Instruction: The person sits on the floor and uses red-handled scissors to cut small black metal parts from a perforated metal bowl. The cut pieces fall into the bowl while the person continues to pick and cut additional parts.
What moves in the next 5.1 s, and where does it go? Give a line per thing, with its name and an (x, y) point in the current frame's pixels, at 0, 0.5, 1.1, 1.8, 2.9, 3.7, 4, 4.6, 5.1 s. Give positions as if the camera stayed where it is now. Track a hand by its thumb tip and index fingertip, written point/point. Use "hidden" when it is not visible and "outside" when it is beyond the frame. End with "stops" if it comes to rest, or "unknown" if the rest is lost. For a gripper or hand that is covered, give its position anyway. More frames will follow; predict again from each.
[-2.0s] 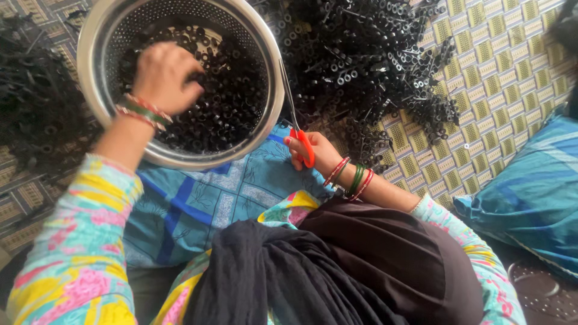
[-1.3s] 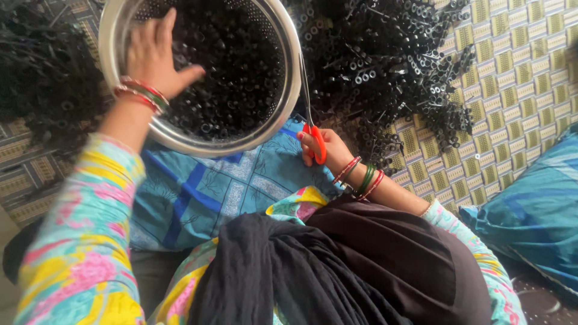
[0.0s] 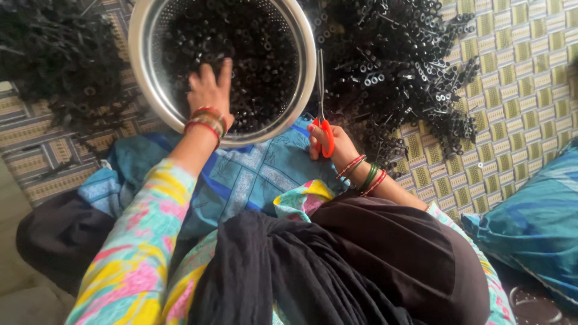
red-handled scissors: (322, 116) (323, 115) (408, 99) (411, 77) (336, 38) outside (327, 11) (283, 105) (287, 119)
bunch of black ring strips: hidden hidden (381, 74) (388, 78) (310, 42) (241, 26) (240, 37) hidden hidden
black strip of rings: hidden hidden hidden hidden hidden hidden hidden (234, 48) (240, 93)
left hand: (232, 113)/(229, 35) (295, 85)/(313, 45) (274, 64)/(258, 9) (385, 102)/(421, 10) (316, 66)/outside (243, 10)/outside (251, 7)/(255, 1) (248, 36)/(240, 27) (264, 95)/(253, 79)
right hand: (310, 124)/(314, 144) (311, 122)/(313, 141) (379, 93)/(397, 70) (374, 79)/(408, 34) (309, 61)/(323, 7) outside (292, 4)/(286, 3) (258, 110)/(257, 112) (283, 144)/(295, 127)

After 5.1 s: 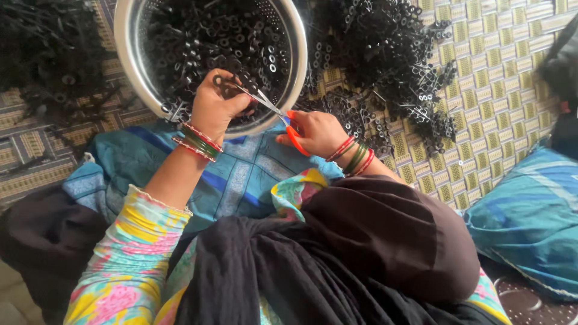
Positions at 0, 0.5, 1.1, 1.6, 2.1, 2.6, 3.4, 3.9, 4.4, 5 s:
red-handled scissors: (279, 114) (273, 123) (258, 115) (269, 108) (266, 122) (268, 121) (277, 113) (278, 111) (278, 107) (267, 111)
black strip of rings: (233, 83) (230, 94) (228, 105) (223, 84) (231, 100) (238, 104) hidden hidden hidden hidden
black strip of rings: hidden hidden hidden hidden hidden hidden hidden (194, 69) (221, 73) (228, 83)
left hand: (258, 86)/(247, 69) (252, 101)/(241, 85) (247, 114)/(246, 98) (232, 89)/(232, 76) (246, 100)/(238, 95) (254, 110)/(248, 98) (185, 45)/(166, 31) (212, 93)/(181, 42) (222, 87)/(208, 59) (236, 99)/(223, 85)
right hand: (275, 138)/(286, 123) (276, 140)/(278, 126) (256, 130)/(259, 118) (261, 129)/(267, 127) (268, 149)/(272, 129) (267, 145)/(279, 141) (274, 135)/(287, 146) (275, 134)/(290, 146) (275, 134)/(287, 133) (269, 139)/(281, 119)

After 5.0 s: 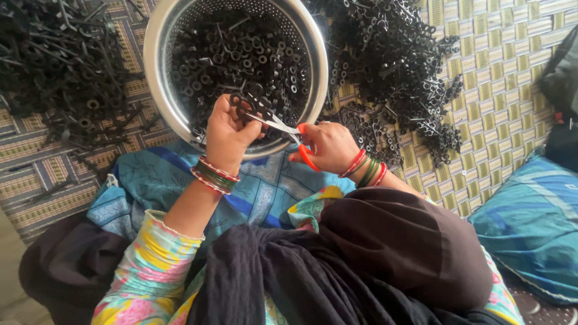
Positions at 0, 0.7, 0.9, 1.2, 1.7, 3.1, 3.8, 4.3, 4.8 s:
red-handled scissors: (288, 130) (286, 133) (288, 135) (288, 135) (292, 130) (293, 130) (301, 120) (316, 85) (277, 125)
black strip of rings: (252, 105) (256, 123) (256, 123) (261, 129) (242, 97) (254, 118) hidden hidden hidden
black strip of rings: hidden hidden hidden hidden hidden hidden (232, 91) (276, 121) (221, 93)
left hand: (259, 120)/(247, 107) (272, 133)/(265, 116) (271, 134)/(266, 119) (269, 139)/(272, 131) (249, 110)/(245, 102) (253, 122)/(251, 113) (214, 100)/(213, 93) (264, 131)/(266, 105) (236, 107)/(227, 94)
right hand: (290, 159)/(301, 137) (290, 159)/(298, 140) (294, 149)/(295, 141) (290, 157)/(295, 144) (292, 158)/(307, 150) (292, 155)/(304, 163) (298, 143)/(299, 147) (292, 122)/(293, 125) (280, 152)/(289, 133)

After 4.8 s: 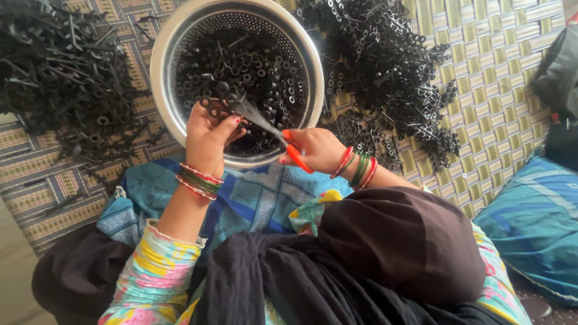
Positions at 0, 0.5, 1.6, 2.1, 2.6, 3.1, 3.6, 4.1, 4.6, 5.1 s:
red-handled scissors: (277, 135) (278, 141) (285, 136) (281, 146) (289, 138) (282, 144) (283, 143) (283, 139) (293, 129) (305, 115)
black strip of rings: (223, 106) (242, 116) (247, 123) (248, 123) (242, 109) (255, 131) (263, 134) (264, 137) hidden hidden
black strip of rings: (208, 147) (208, 147) (208, 147) (208, 147) (208, 147) (208, 147) (208, 147) (208, 147) (208, 147) (217, 131)
left hand: (237, 119)/(228, 107) (256, 131)/(249, 114) (247, 130)/(245, 115) (255, 127)/(247, 122) (241, 118)/(237, 112) (265, 134)/(259, 127) (269, 139)/(265, 129) (269, 142)/(266, 132) (212, 121)/(191, 107) (201, 134)/(204, 129)
right hand: (281, 160)/(288, 142) (280, 167)/(287, 146) (284, 152)/(297, 166) (286, 173)/(291, 154) (299, 162)/(299, 166) (287, 172)/(289, 148) (289, 165)/(297, 167) (285, 162)/(299, 166) (291, 158)/(284, 143) (297, 144)/(292, 126)

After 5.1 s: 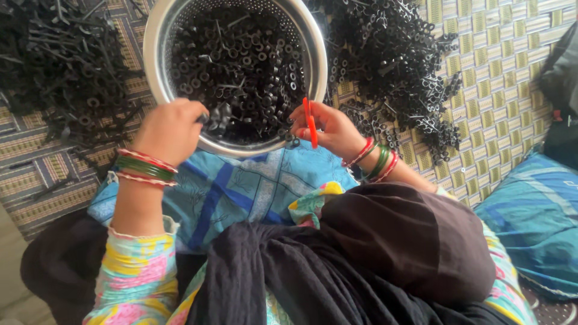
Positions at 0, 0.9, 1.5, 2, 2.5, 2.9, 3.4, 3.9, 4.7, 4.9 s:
red-handled scissors: (307, 103) (297, 132) (293, 140) (290, 139) (290, 129) (288, 134) (288, 137) (287, 137) (298, 122) (299, 120)
black strip of rings: (215, 117) (253, 119) (250, 128) (253, 140) (248, 134) (243, 121) (249, 128) (261, 132) hidden hidden
left hand: (197, 119)/(200, 114) (264, 121)/(257, 109) (265, 132)/(260, 115) (275, 141)/(269, 120) (262, 131)/(267, 117) (257, 111)/(251, 104) (264, 120)/(256, 113) (273, 128)/(267, 115) (168, 61)/(193, 66) (263, 107)/(242, 63)
right hand: (297, 133)/(292, 114) (303, 163)/(318, 137) (295, 169)/(314, 156) (293, 164)/(312, 153) (290, 152)/(309, 154) (290, 160)/(303, 148) (288, 164)/(305, 154) (291, 159)/(304, 160) (294, 138)/(312, 157) (294, 137)/(313, 157)

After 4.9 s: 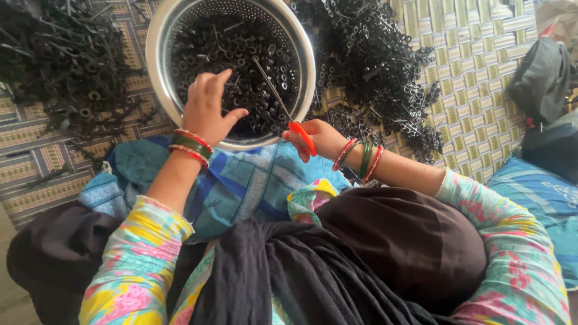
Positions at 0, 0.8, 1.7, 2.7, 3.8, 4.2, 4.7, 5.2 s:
red-handled scissors: (289, 117) (289, 117) (282, 126) (279, 129) (280, 132) (280, 135) (285, 124) (286, 122)
black strip of rings: hidden (212, 94) (224, 87) (245, 114) (240, 103) (245, 112) hidden hidden
left hand: (255, 100)/(236, 58) (241, 89)/(210, 88) (238, 88)/(232, 78) (264, 121)/(256, 104) (250, 99)/(245, 93) (260, 109)/(255, 103) (171, 48)/(177, 42) (224, 101)/(224, 94)
right hand: (285, 133)/(303, 153) (284, 134)/(301, 152) (281, 150)/(290, 140) (278, 154)/(293, 141) (282, 152)/(293, 154) (279, 157)/(296, 155) (284, 141)/(295, 153) (285, 138)/(294, 152)

